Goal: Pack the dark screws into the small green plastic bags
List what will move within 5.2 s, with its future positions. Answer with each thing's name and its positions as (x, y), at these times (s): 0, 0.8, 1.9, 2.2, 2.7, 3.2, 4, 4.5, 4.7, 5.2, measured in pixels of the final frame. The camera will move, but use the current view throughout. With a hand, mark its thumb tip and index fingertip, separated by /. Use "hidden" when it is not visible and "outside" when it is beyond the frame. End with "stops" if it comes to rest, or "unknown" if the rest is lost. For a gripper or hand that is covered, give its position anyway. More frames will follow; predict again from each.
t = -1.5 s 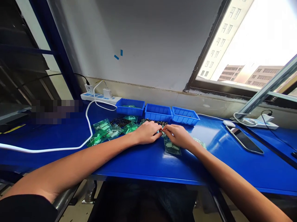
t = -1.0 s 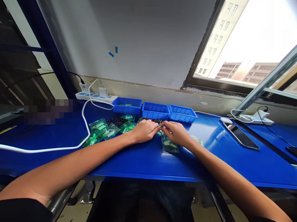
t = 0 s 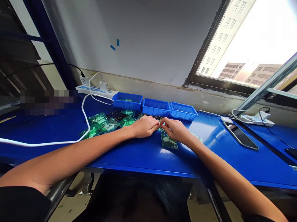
small dark screw: (160, 125) (160, 124) (160, 124) (160, 124) (161, 124) (160, 124) (187, 108) hidden hidden hidden
left hand: (160, 126)/(155, 130) (158, 127)/(156, 127) (158, 126)/(155, 129) (159, 127)/(155, 130) (160, 127)/(155, 130) (160, 126)/(156, 129) (153, 124)/(155, 117) (151, 122)/(152, 120) (151, 121)/(152, 121) (155, 121)/(156, 121)
right hand: (161, 127)/(160, 126) (161, 126)/(161, 127) (161, 127)/(160, 125) (162, 126)/(160, 126) (161, 125)/(161, 127) (162, 126)/(160, 126) (189, 110)/(187, 111) (185, 112)/(183, 113) (175, 114)/(173, 114) (163, 124)/(161, 120)

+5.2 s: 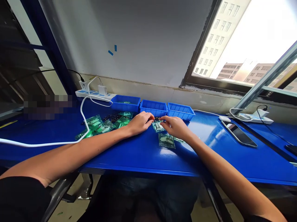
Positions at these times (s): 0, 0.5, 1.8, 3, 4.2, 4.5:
left hand: (152, 121)/(153, 121) (156, 123)/(158, 119) (155, 125)/(155, 125) stops

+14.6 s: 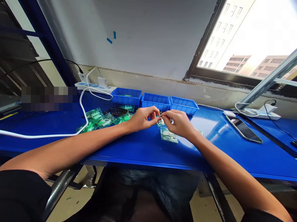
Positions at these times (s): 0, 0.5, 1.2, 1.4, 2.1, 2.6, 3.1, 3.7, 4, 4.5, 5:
right hand: (163, 117)/(160, 120) (163, 117)/(163, 122) (162, 116)/(161, 120) (162, 117)/(161, 120) (162, 117)/(160, 120) (163, 116)/(160, 119) (162, 115)/(160, 118) (161, 116)/(159, 118) (161, 115)/(162, 120) (161, 115)/(163, 121) (165, 112)/(165, 117)

